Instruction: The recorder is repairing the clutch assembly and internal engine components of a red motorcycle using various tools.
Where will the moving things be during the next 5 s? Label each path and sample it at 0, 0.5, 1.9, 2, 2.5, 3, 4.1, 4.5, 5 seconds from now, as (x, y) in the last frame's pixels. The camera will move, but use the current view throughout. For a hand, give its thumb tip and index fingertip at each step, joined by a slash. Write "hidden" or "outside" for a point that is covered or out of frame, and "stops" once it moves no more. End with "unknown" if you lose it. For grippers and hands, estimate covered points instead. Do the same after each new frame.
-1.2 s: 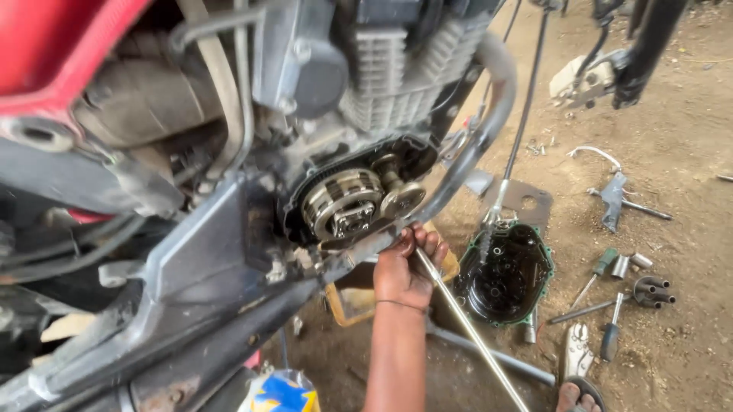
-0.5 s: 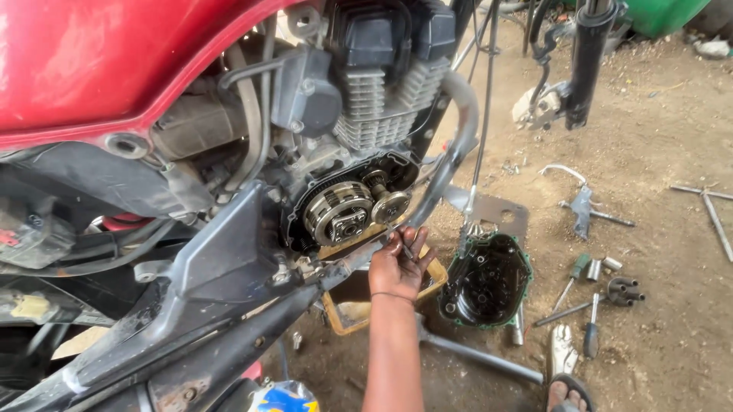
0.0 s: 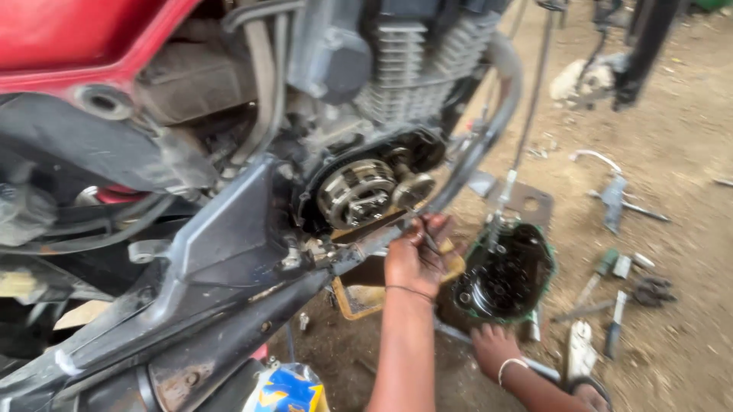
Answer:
metal-handled sledge hammer: (487, 347) (553, 331) (595, 218) (603, 235) (601, 227) (592, 233) (586, 218) (581, 240) (585, 218)
small steel punch: (429, 239) (435, 235) (452, 234) (454, 238) (454, 244) (452, 235) (448, 239) (451, 235) (450, 243)
left hand: (420, 223)/(429, 221) (428, 218)/(437, 216) (441, 220)/(456, 219) (442, 222)/(458, 219) (446, 229)/(457, 224) (439, 221)/(453, 217) (434, 222)/(449, 217) (440, 222)/(454, 216) (442, 229)/(453, 224)
right hand: (480, 359)/(476, 334) (549, 351)/(546, 336) (575, 244)/(561, 241) (576, 241)/(581, 240) (576, 221)/(572, 215) (562, 242)/(567, 242) (561, 242)/(552, 236) (559, 251)/(551, 247) (560, 247)/(561, 239)

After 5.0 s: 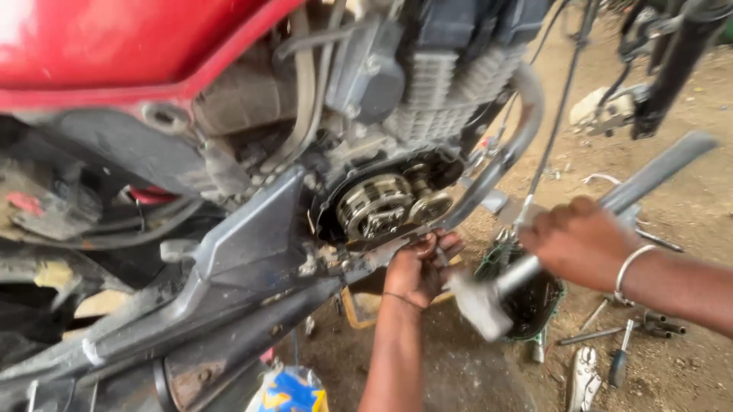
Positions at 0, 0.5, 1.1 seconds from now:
metal-handled sledge hammer: (569, 238) (545, 395) (489, 351)
left hand: (433, 240)/(444, 237) (423, 228)/(428, 227) (428, 205)/(437, 206)
right hand: (544, 265)/(545, 257) (539, 401)/(536, 394) outside

